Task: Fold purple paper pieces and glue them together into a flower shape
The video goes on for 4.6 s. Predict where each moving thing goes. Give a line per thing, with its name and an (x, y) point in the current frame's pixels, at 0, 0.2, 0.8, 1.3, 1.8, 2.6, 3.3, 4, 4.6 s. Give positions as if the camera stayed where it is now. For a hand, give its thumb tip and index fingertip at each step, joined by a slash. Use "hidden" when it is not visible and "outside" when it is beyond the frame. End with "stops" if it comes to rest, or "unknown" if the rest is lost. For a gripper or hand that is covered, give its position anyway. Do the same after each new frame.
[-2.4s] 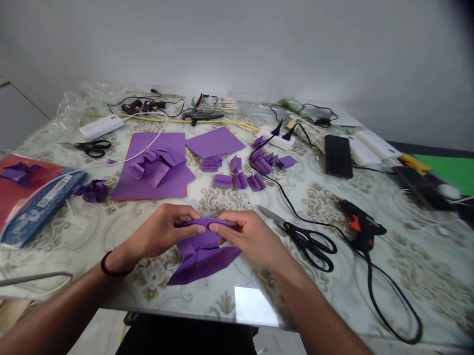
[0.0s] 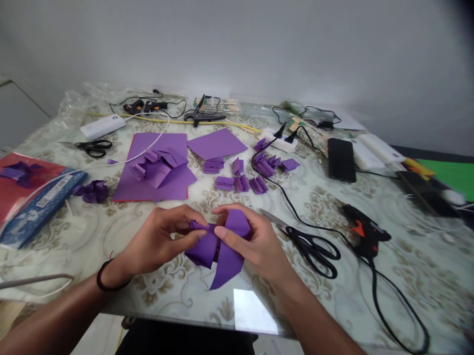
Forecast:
folded purple paper piece: (218, 246) (216, 244) (214, 251) (213, 233) (203, 252) (207, 246) (203, 248) (203, 224) (208, 246)
left hand: (207, 233)/(207, 230) (208, 231)/(210, 216) (204, 225)/(197, 241) (198, 215)/(195, 226) (206, 229)/(204, 230) (207, 229)/(206, 234) (207, 229)/(205, 238) (203, 218)/(195, 216) (206, 226)/(207, 220)
right hand: (213, 226)/(212, 217) (212, 228)/(213, 230) (209, 227)/(214, 238) (221, 217)/(222, 226) (213, 223)/(208, 221) (213, 225)/(211, 210) (212, 223)/(211, 233) (218, 217)/(219, 208) (211, 227)/(207, 220)

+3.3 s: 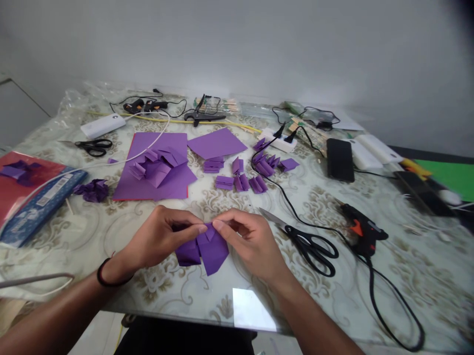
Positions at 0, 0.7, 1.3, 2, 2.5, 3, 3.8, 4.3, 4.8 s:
folded purple paper piece: (203, 247) (203, 222) (208, 244) (209, 243) (209, 247) (206, 230) stops
left hand: (207, 227)/(206, 236) (203, 217)/(195, 215) (206, 225)/(208, 218) (205, 227)/(202, 219) (207, 226)/(208, 234) (199, 207)/(196, 204) (190, 233)/(203, 223) (192, 238)/(208, 230) (192, 256)/(212, 235)
right hand: (212, 222)/(211, 231) (218, 216)/(219, 207) (211, 226)/(207, 218) (211, 226)/(208, 215) (208, 225)/(209, 232) (216, 215)/(214, 217) (212, 236)/(210, 231) (214, 237)/(207, 240) (223, 252)/(209, 244)

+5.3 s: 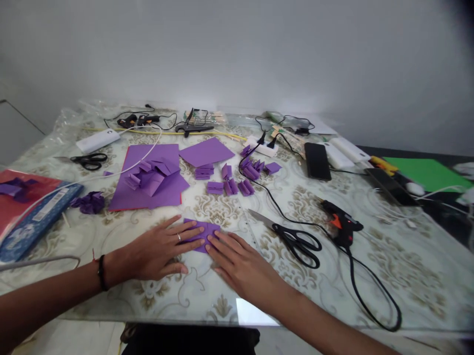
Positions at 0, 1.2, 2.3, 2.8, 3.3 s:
left hand: (188, 270)/(206, 243) (257, 253)/(263, 235) (189, 233)/(200, 232) (182, 222)/(182, 233) (187, 236)/(188, 243)
right hand: (212, 268)/(206, 247) (108, 327)/(114, 316) (305, 141)/(312, 134) (312, 160)/(320, 159) unknown

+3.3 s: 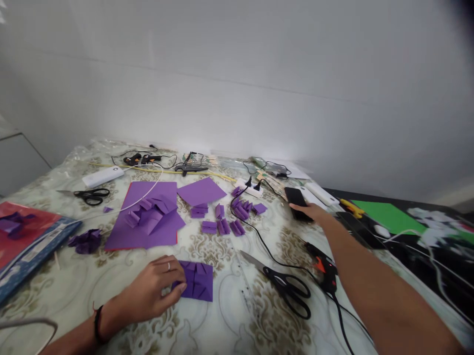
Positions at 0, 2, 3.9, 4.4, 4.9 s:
black glue gun with orange trigger: (324, 263) (324, 263) hidden hidden (352, 260)
left hand: (184, 282)/(185, 289) (183, 225)/(162, 226) unknown

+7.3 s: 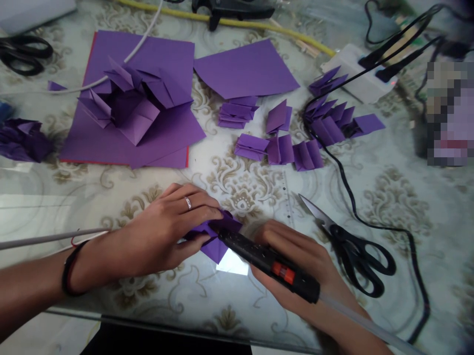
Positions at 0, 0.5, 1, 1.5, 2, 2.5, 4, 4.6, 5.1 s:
black glue gun with orange trigger: (273, 264) (279, 270) (286, 272) (289, 271) (293, 271) (301, 270) (316, 250) (366, 234) (402, 222)
left hand: (210, 232)/(224, 222) (210, 231)/(224, 222) (211, 230)/(224, 222) (211, 229)/(223, 222) (211, 230)/(224, 222) (211, 230)/(224, 223) (204, 231)/(221, 217) (206, 234)/(218, 226) (207, 236)/(215, 237)
right hand: (256, 254)/(273, 273) (263, 256)/(270, 271) (266, 257)/(280, 273) (268, 259)/(285, 277) (270, 255)/(288, 274) (278, 256)/(293, 272) (288, 254)/(299, 245) unknown

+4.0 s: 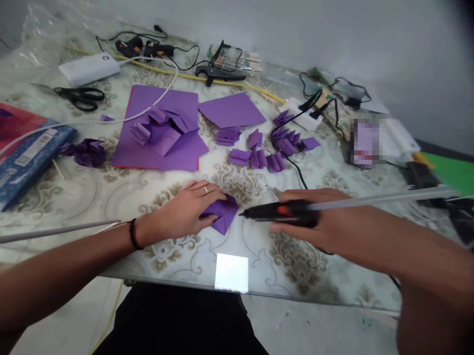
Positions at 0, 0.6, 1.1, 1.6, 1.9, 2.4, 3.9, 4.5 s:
black glue gun with orange trigger: (285, 212) (316, 207) (339, 202) stops
left hand: (215, 213)/(226, 201) (217, 213)/(225, 208) (218, 213)/(223, 214) (219, 216)/(224, 215) (220, 213)/(230, 207) (217, 214)/(223, 214) (215, 214)/(228, 212) (222, 222)/(236, 205)

